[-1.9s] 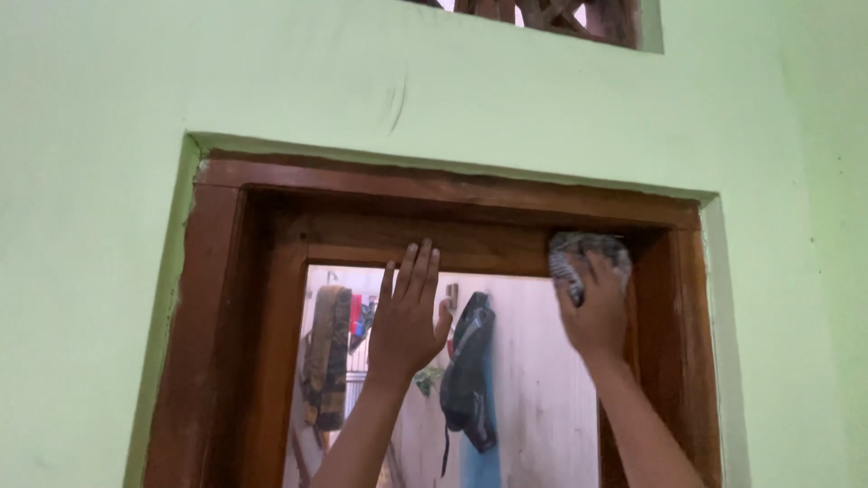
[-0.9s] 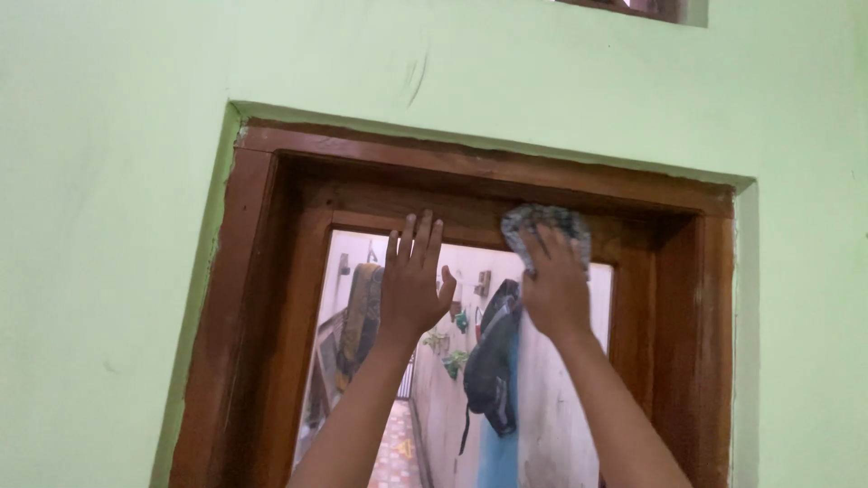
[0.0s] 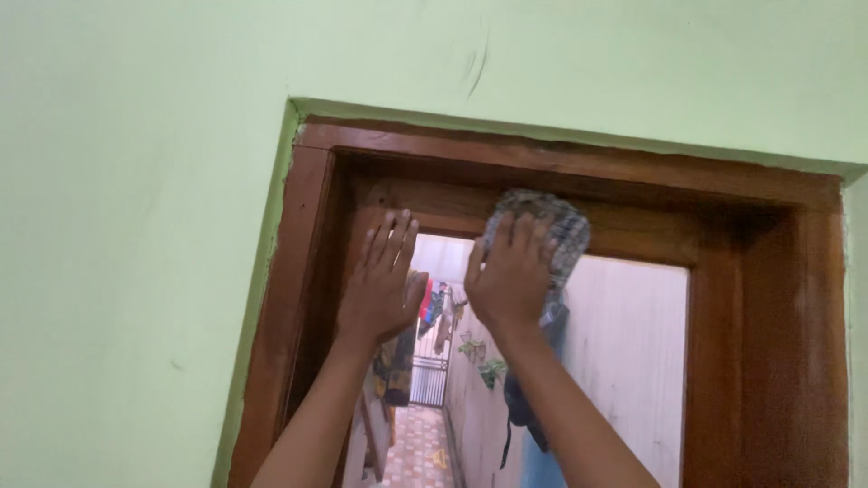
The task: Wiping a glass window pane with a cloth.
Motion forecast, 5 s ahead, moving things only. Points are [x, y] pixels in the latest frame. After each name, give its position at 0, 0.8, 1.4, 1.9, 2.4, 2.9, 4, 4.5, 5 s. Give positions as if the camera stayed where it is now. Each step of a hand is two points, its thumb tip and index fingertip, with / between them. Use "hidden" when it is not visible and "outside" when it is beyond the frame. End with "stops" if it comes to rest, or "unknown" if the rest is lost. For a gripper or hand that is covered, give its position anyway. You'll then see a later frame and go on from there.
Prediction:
checkered cloth: [537, 236] [635, 242] [477, 222] [533, 239] [414, 208] [475, 229] [561, 290] [471, 365] [478, 276]
left hand: [427, 277]/[414, 223] [411, 275]/[391, 224] [411, 281]/[383, 224] [399, 289]/[375, 233] [383, 307]/[364, 253] [383, 308]/[359, 254] [378, 320]/[367, 269] [377, 328]/[371, 274] [379, 339]/[370, 289]
right hand: [479, 244]/[512, 215] [594, 263]/[610, 227] [436, 244]/[454, 207] [475, 275]/[505, 222] [391, 228]/[380, 186] [447, 260]/[442, 211] [518, 297]/[526, 269] [436, 393]/[439, 340] [434, 291]/[449, 249]

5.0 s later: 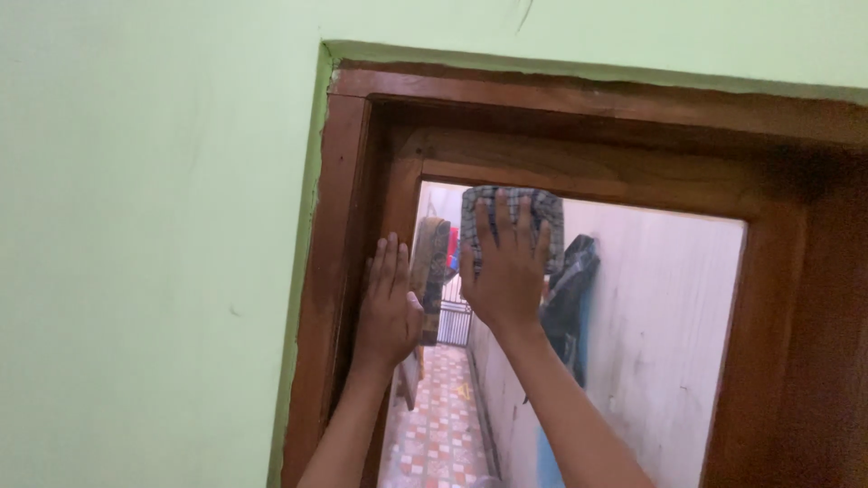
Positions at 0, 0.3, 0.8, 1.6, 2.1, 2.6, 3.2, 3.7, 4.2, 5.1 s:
checkered cloth: [513, 232] [465, 292] [591, 263] [586, 316] [513, 394] [549, 291] [617, 346] [471, 341] [581, 318] [633, 282]
left hand: [409, 295]/[400, 245] [402, 320]/[395, 272] [416, 362]/[401, 306] [416, 371]/[404, 315] [409, 377]/[402, 324] [408, 375]/[398, 325] [414, 381]/[395, 326] [409, 381]/[393, 329] [404, 381]/[390, 330] [422, 290]/[402, 240]
right hand: [466, 247]/[482, 203] [435, 318]/[433, 271] [546, 266]/[571, 230] [542, 317]/[568, 284] [475, 404]/[486, 363] [508, 296]/[525, 259] [566, 352]/[589, 318] [435, 362]/[444, 318] [534, 321]/[562, 287] [584, 284]/[615, 247]

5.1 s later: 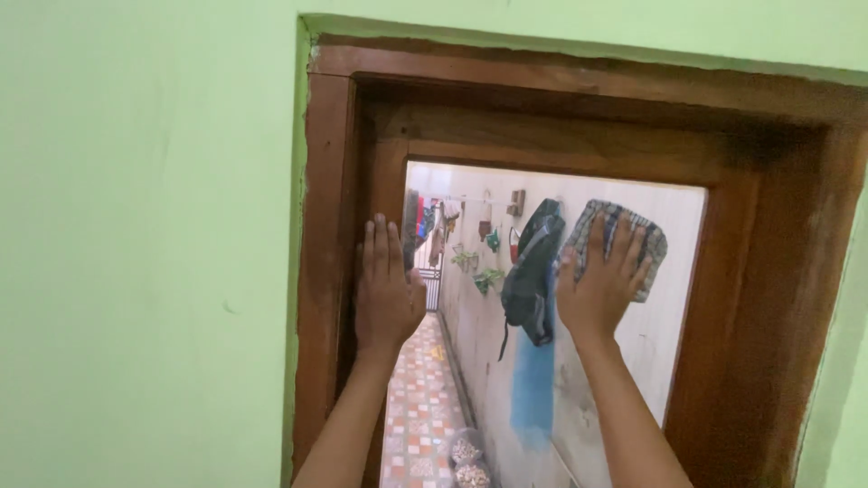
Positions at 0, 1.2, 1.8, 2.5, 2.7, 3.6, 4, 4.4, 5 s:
checkered cloth: [614, 248] [500, 283] [651, 248] [643, 264] [671, 244] [673, 268] [683, 235] [639, 390] [664, 335]
left hand: [411, 270]/[387, 221] [415, 292]/[403, 241] [509, 317]/[500, 261] [669, 295]/[674, 248] [701, 277]/[712, 231] [699, 294]/[714, 250] [713, 254]/[721, 209] [664, 409]/[676, 370] [692, 352]/[697, 313]
right hand: [568, 253]/[596, 215] [460, 303]/[472, 255] [601, 260]/[625, 216] [740, 291]/[739, 254] [728, 303]/[729, 263] [731, 312]/[745, 279] [728, 323]/[744, 286] [732, 347]/[735, 315] [714, 407]/[716, 372]

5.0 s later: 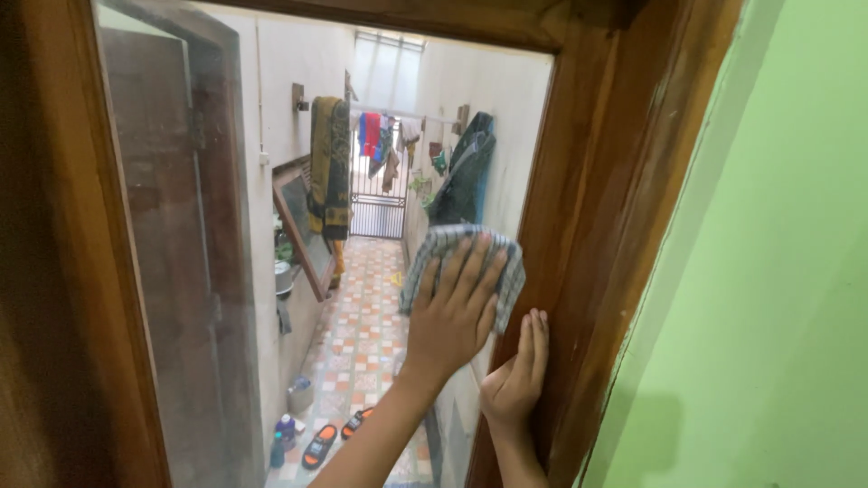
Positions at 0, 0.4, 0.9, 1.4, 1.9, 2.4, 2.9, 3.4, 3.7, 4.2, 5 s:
checkered cloth: [464, 275] [436, 386] [447, 291] [318, 300] [396, 351] [231, 262] [280, 391] [334, 335] [255, 392] [355, 334] [312, 341]
left hand: [492, 295]/[500, 251] [461, 404]/[471, 368] [471, 308]/[478, 263] [357, 313]/[345, 269] [420, 368]/[425, 327] [281, 269]/[248, 222] [310, 404]/[308, 361] [360, 367]/[363, 313] [292, 404]/[280, 358] [382, 361]/[384, 312] [367, 376]/[343, 316]
right hand: [519, 351]/[529, 315] [513, 352]/[527, 323] [512, 359]/[526, 324] [503, 352]/[517, 319] [502, 354]/[513, 322] [456, 361]/[471, 322] [431, 364]/[443, 325] stops

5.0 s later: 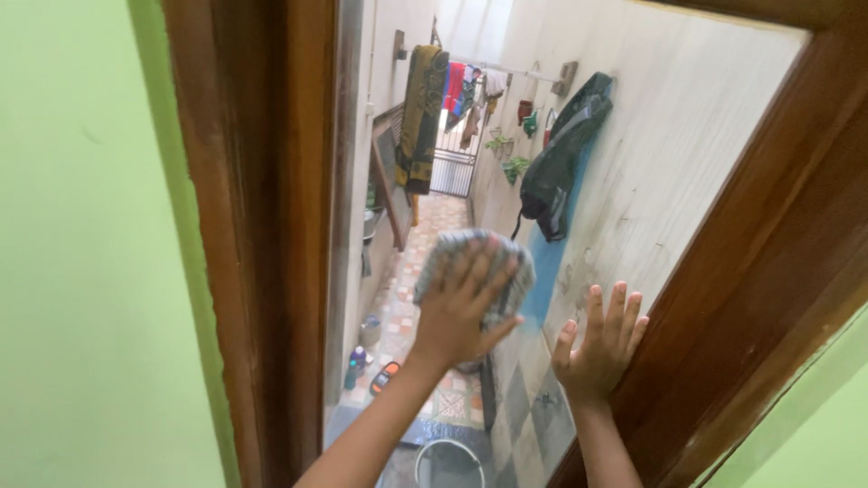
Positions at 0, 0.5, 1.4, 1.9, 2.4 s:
checkered cloth: [475, 275] [423, 392] [495, 433] [577, 323] [429, 311]
left hand: [521, 316]/[512, 256] [424, 428]/[450, 391] [451, 429]/[445, 400] [336, 304]/[317, 273] [325, 300]/[316, 262]
right hand: [572, 323]/[596, 287] [577, 322]/[597, 286] [508, 463]/[513, 448] [531, 309]/[580, 283] [395, 323]/[410, 287]

